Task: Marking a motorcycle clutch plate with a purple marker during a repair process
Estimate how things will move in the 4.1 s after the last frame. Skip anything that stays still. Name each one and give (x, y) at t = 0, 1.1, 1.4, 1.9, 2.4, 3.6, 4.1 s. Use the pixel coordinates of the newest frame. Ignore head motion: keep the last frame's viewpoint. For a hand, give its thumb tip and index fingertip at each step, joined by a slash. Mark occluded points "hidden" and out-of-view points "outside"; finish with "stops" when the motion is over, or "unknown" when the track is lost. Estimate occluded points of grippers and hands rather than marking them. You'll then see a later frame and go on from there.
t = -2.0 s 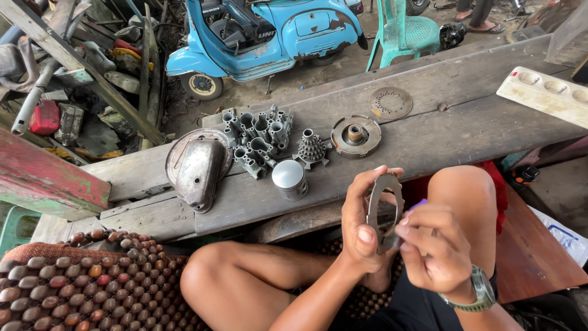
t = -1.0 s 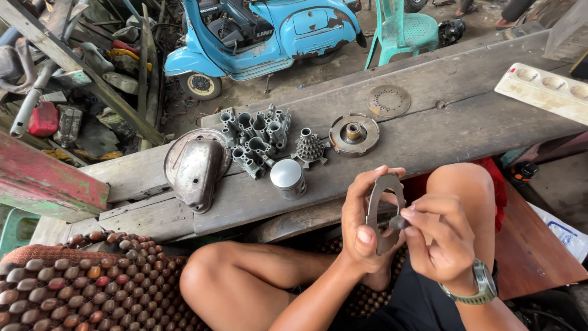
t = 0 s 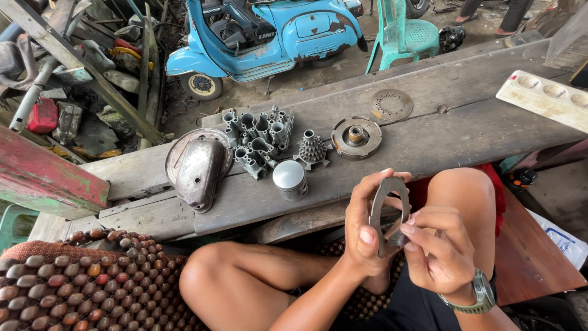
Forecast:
purple toothbrush: (403, 234) (403, 228) (404, 228) (405, 226) (404, 229) (415, 228) (415, 222)
right hand: (404, 237)/(404, 229) (407, 232)/(408, 221) (407, 231)/(407, 221) (410, 228)/(407, 217) (407, 230)/(406, 219) (407, 231)/(403, 220) (410, 224)/(406, 214)

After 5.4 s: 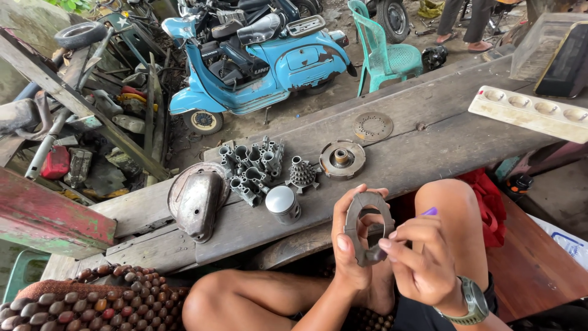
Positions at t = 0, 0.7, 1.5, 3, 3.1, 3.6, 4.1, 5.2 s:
purple toothbrush: (408, 233) (409, 229) (409, 232) (410, 231) (409, 233) (410, 231) (409, 227) (404, 219)
left hand: (342, 239)/(364, 187) (337, 228)/(361, 184) (335, 225)/(362, 184) (331, 225)/(357, 184) (333, 225)/(360, 183) (332, 225)/(358, 183) (329, 226)/(355, 184) (337, 226)/(357, 185)
right hand: (388, 248)/(382, 241) (392, 240)/(386, 234) (392, 244)/(382, 241) (390, 242)/(383, 234) (391, 246)/(382, 238) (395, 245)/(383, 233) (390, 236)/(384, 227) (393, 233)/(387, 223)

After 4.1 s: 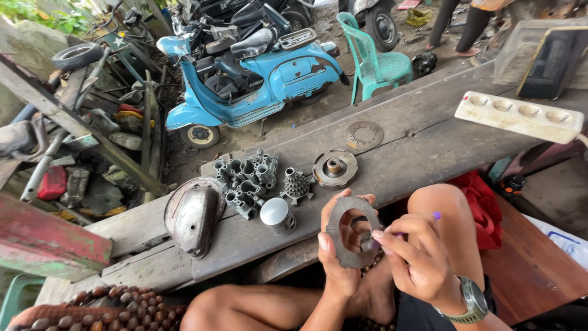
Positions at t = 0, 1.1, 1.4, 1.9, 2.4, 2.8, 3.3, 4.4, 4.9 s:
purple toothbrush: (401, 233) (395, 225) (382, 236) (383, 252) (394, 246) (395, 244) (389, 243) (382, 250) (388, 240)
left hand: (321, 235)/(347, 192) (329, 235)/(348, 193) (331, 237)/(346, 192) (332, 244)/(351, 196) (325, 242)/(350, 196) (325, 239)/(350, 194) (322, 239)/(347, 194) (322, 247)/(344, 196) (328, 250)/(342, 195)
right hand: (382, 242)/(376, 233) (385, 239)/(379, 229) (388, 239)/(383, 228) (386, 255)/(380, 244) (385, 255)/(381, 244) (385, 253)/(380, 239) (381, 252)/(378, 239) (385, 251)/(378, 243) (381, 257)/(374, 250)

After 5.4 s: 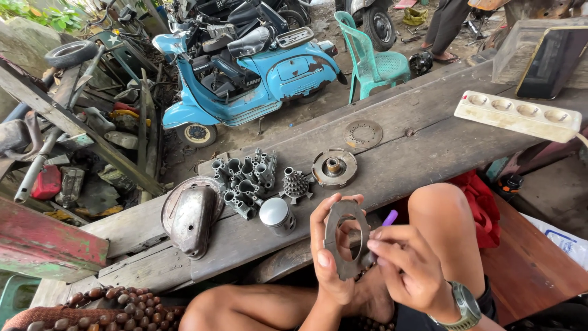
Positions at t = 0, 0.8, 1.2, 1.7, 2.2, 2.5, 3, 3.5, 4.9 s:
purple toothbrush: (380, 234) (391, 227) (391, 229) (391, 228) (382, 237) (382, 238) (383, 235) (391, 226) (396, 223)
left hand: (327, 253)/(338, 195) (308, 250)/(342, 197) (311, 253)/(341, 198) (313, 256)/(338, 199) (320, 253)/(337, 195) (323, 251)/(338, 195) (335, 259)/(340, 195) (335, 260)/(339, 197) (322, 251)/(341, 195)
right hand: (380, 254)/(371, 244) (384, 245)/(378, 232) (383, 251)/(379, 239) (380, 251)/(378, 241) (375, 268)/(369, 260) (377, 267)/(374, 259) (377, 266)/(375, 256) (381, 252)/(380, 238) (382, 249)/(379, 237)

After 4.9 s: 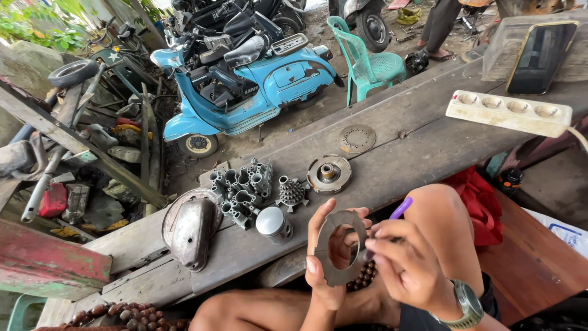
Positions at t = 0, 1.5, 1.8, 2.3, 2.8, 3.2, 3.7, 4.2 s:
purple toothbrush: (387, 226) (396, 221) (390, 228) (381, 238) (389, 231) (388, 234) (380, 239) (377, 236)
left hand: (312, 258)/(332, 201) (314, 262)/(333, 205) (312, 265)/(333, 208) (320, 271)/(339, 213) (316, 267)/(335, 208) (307, 262)/(329, 206) (301, 264)/(329, 210) (303, 264)/(328, 213)
right hand: (374, 253)/(370, 242) (381, 251)/(378, 237) (375, 259)/(374, 246) (369, 277)/(370, 270) (375, 269)/(375, 259) (370, 274)/(368, 266) (364, 280)/(364, 272) (360, 274)/(360, 267)

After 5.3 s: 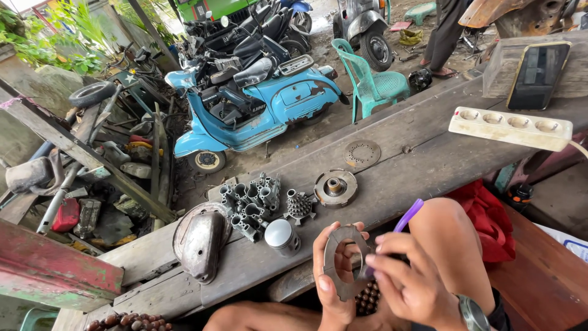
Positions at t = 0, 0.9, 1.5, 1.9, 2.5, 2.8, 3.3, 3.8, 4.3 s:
left hand: (327, 278)/(336, 224) (325, 280)/(339, 225) (318, 279)/(337, 224) (312, 277)/(332, 223) (312, 278)/(333, 223) (318, 274)/(335, 222) (324, 271)/(339, 222) (314, 275)/(335, 223) (315, 273)/(334, 223)
right hand: (377, 271)/(370, 259) (380, 271)/(370, 258) (379, 270)/(371, 261) (381, 266)/(374, 253) (387, 261)/(377, 245) (380, 260)/(374, 248) (371, 286)/(363, 278) (380, 265)/(375, 252) (374, 283)/(364, 272)

